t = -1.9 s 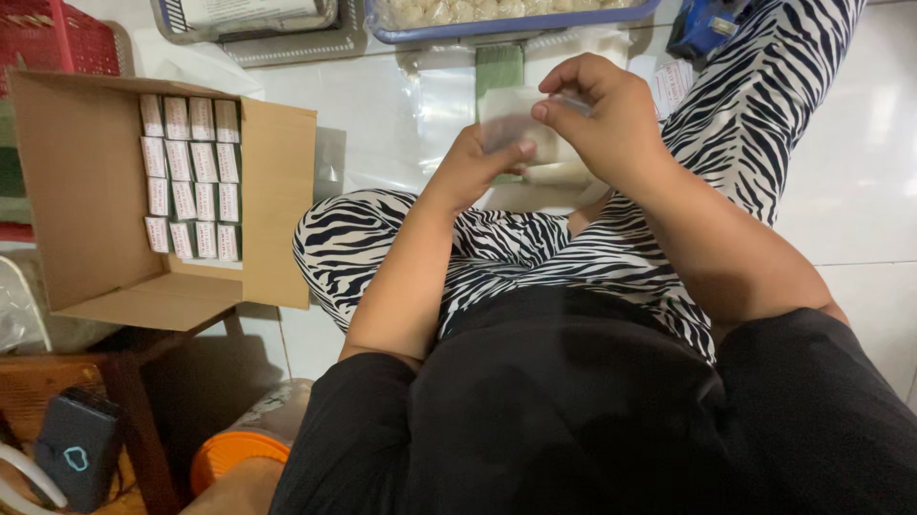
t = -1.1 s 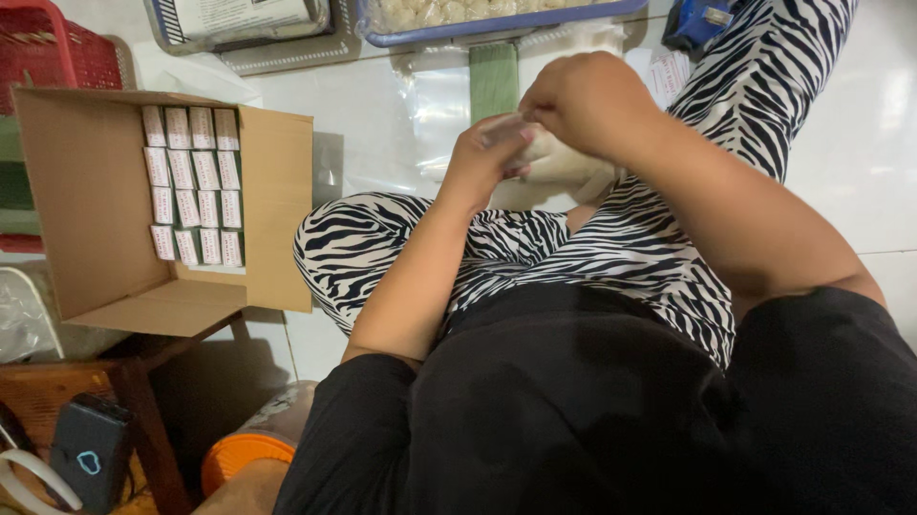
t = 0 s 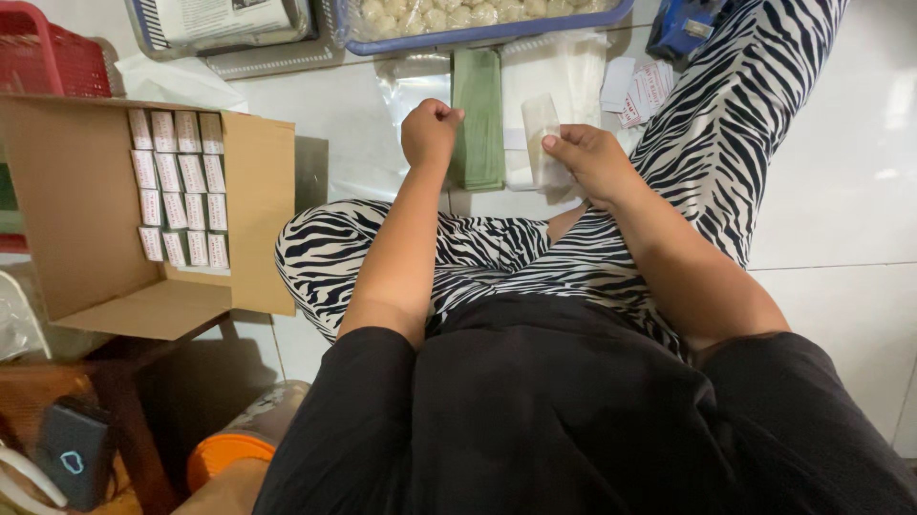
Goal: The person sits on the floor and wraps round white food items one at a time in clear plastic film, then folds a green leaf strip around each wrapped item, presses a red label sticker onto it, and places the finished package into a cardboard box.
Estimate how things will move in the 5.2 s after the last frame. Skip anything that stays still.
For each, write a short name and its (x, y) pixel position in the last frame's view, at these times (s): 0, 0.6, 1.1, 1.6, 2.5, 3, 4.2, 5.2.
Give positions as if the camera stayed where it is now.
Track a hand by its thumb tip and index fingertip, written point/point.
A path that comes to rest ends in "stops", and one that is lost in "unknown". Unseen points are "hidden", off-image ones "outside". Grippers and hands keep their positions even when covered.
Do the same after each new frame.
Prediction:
white food ball in clear film: (545, 140) (494, 124) (479, 124) (481, 135) hidden hidden hidden hidden
green leaf strip: (477, 119) (470, 167) (414, 157) (396, 183) (451, 202) (487, 221) (434, 267) (463, 156)
left hand: (460, 110)/(448, 116) (453, 116)/(479, 102) (470, 128)/(482, 114) (471, 133)/(482, 117) (508, 169)/(521, 143) (517, 172)/(521, 165) (478, 164)/(495, 148) (426, 120)/(397, 119)
right hand: (546, 140)/(539, 141) (499, 131)/(503, 104) (486, 137)/(494, 118) (527, 138)/(501, 111) (516, 173)/(555, 121) (534, 186)/(535, 151) (524, 213)/(497, 177) (525, 150)/(518, 137)

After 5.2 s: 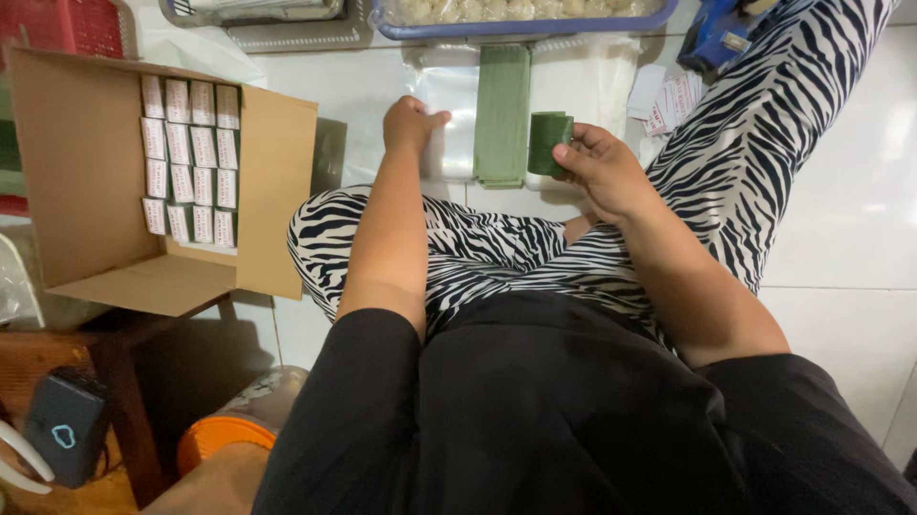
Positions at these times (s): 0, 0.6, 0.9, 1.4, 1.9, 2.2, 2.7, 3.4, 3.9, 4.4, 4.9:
green leaf strip: (549, 145) (550, 141) (555, 132) (543, 147) (537, 139) (510, 127) (439, 84) (484, 113) (492, 126) stops
white label with red print: hidden hidden hidden hidden hidden hidden hidden (550, 128) (512, 120) (499, 123) (493, 124)
left hand: (455, 111)/(424, 107) (467, 121)/(475, 74) (534, 171)/(545, 130) (533, 151)/(522, 128) (531, 153)/(530, 124) (507, 132)/(502, 109) (430, 89)/(434, 79) (476, 120)/(480, 102) (496, 131)/(492, 103) stops
right hand: (561, 149)/(553, 135) (563, 140)/(552, 134) (569, 138)/(561, 125) (569, 141)/(545, 138) (549, 154)/(546, 139) (534, 124)/(526, 121) (548, 142)/(546, 133) (561, 130)/(562, 132) (521, 119)/(529, 118) (511, 125)/(518, 121) (519, 127)/(514, 112)

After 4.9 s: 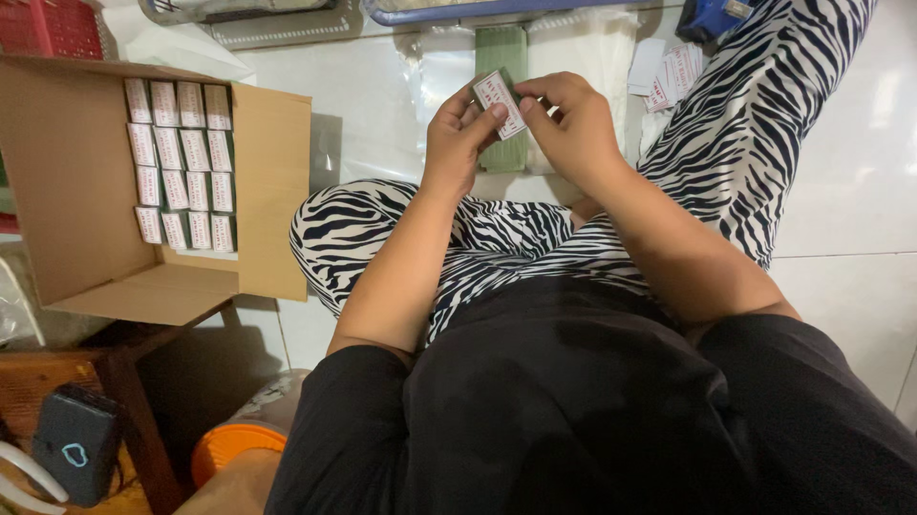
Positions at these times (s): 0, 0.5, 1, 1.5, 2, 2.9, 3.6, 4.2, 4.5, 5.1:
green leaf strip: (499, 104) (530, 141) (532, 142) (539, 143) (552, 156) (519, 122) (520, 116) (520, 122) (526, 125) (533, 126)
white label with red print: (500, 104) (531, 147) (534, 142) (545, 142) hidden hidden hidden hidden hidden (523, 120)
left hand: (498, 108)/(491, 79) (535, 142)/(525, 120) (530, 137)/(523, 116) (536, 134)/(535, 121) (543, 141)/(545, 133) (516, 129)/(511, 105) (514, 124)/(511, 99) (521, 131)/(504, 111) (530, 142)/(510, 118) (524, 157)/(522, 144)
right hand: (528, 106)/(522, 90) (603, 100)/(573, 53) (549, 135)/(550, 116) (576, 162)/(601, 143) (578, 168)/(579, 139) unknown

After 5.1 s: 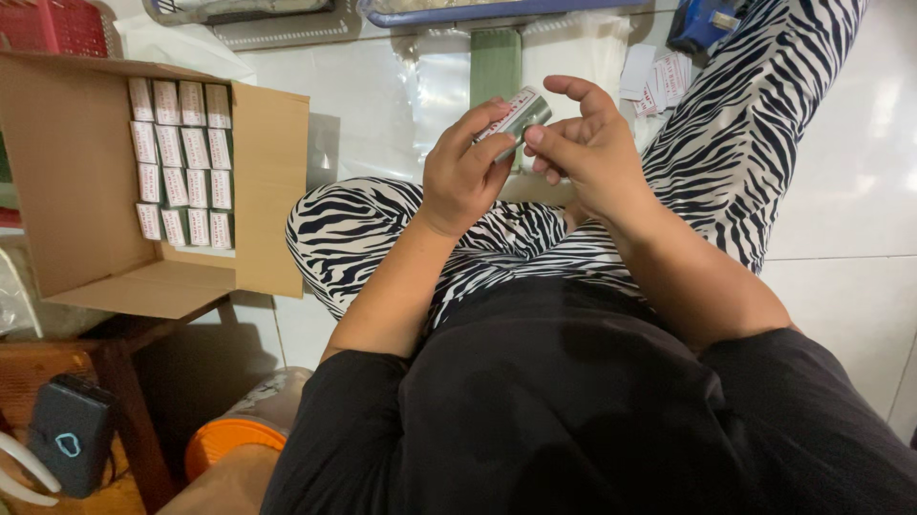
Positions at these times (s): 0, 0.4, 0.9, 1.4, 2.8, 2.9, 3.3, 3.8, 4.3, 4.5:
green leaf strip: (519, 120) (503, 141) (536, 150) (532, 167) hidden hidden hidden hidden (223, 256) (223, 256)
white label with red print: (509, 114) (521, 125) (536, 139) (530, 155) hidden hidden hidden hidden (223, 256) (223, 256)
left hand: (510, 150)/(506, 136) (519, 152)/(505, 121) (538, 191)/(524, 142) (532, 208)/(525, 137) (199, 251)/(181, 255) (202, 253)/(186, 255) (206, 254)/(200, 254) (218, 237)/(206, 244) (499, 131)/(496, 129) (547, 131)/(544, 160)
right hand: (533, 134)/(551, 81) (531, 144)/(537, 108) (552, 161)/(536, 125) (551, 198)/(548, 135) (493, 113)/(494, 61) (493, 113)/(493, 61) (495, 124)/(498, 74) (575, 100)/(604, 72) (571, 129)/(569, 122) (575, 130)/(580, 127)

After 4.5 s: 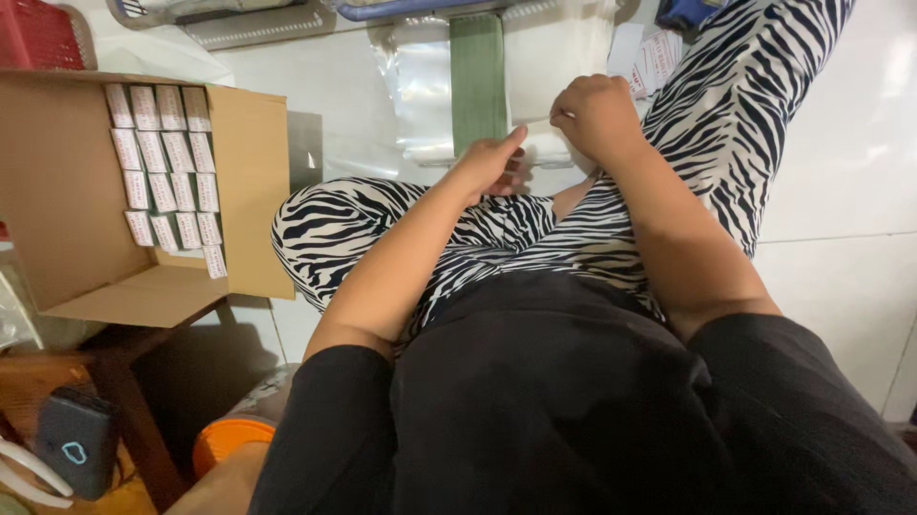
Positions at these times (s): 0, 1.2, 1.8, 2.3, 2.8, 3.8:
clear plastic film sheet: (552, 83) (644, 32) (571, 22) (503, 12) (481, 80) (487, 98)
round white food ball: hidden hidden hidden outside (499, 107) (489, 118)
left hand: (527, 125)/(527, 154) (503, 88)/(492, 95) (493, 80)/(482, 74) (460, 54)/(461, 32) (397, 89)/(467, 56) (441, 96)/(484, 66)
right hand: (556, 123)/(561, 119) (677, 19)/(668, 32) unknown

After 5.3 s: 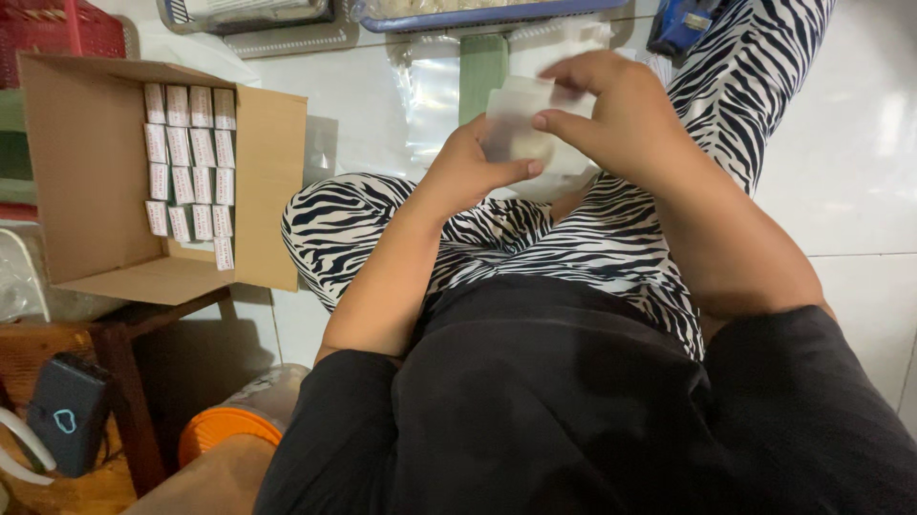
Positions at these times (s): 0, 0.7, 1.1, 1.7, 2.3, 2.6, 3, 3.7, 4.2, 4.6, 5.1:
clear plastic film sheet: (520, 123) (525, 140) (520, 135) (506, 124) (537, 116) (556, 109) (527, 63) (500, 84) (504, 93) (505, 110) (522, 115)
round white food ball: (529, 146) (534, 156) hidden hidden (540, 125) (558, 116) (530, 71) (503, 91) (505, 100) (505, 115) (522, 137)
green leaf strip: (483, 77) (483, 77) (483, 77) (483, 77) (483, 77) (485, 78) (495, 66) (505, 100) (505, 104) (505, 119) (518, 137)
left hand: (535, 167)/(531, 121) (545, 166)/(538, 138) (542, 144)/(541, 134) (507, 126)/(524, 103) (487, 97)/(451, 83) (467, 86)/(452, 85) (491, 97)/(489, 62) (491, 97)/(506, 87) (505, 107)/(498, 75) (498, 112)/(504, 78) (515, 134)/(527, 102)
right hand: (540, 121)/(548, 73) (546, 130)/(547, 117) (548, 127)/(545, 118) (540, 151)/(520, 106) (538, 127)/(542, 111) (557, 119)/(561, 104) (535, 85)/(542, 55) (513, 103)/(521, 75) (519, 108)/(519, 89) (544, 121)/(522, 87) (524, 185)/(504, 159)

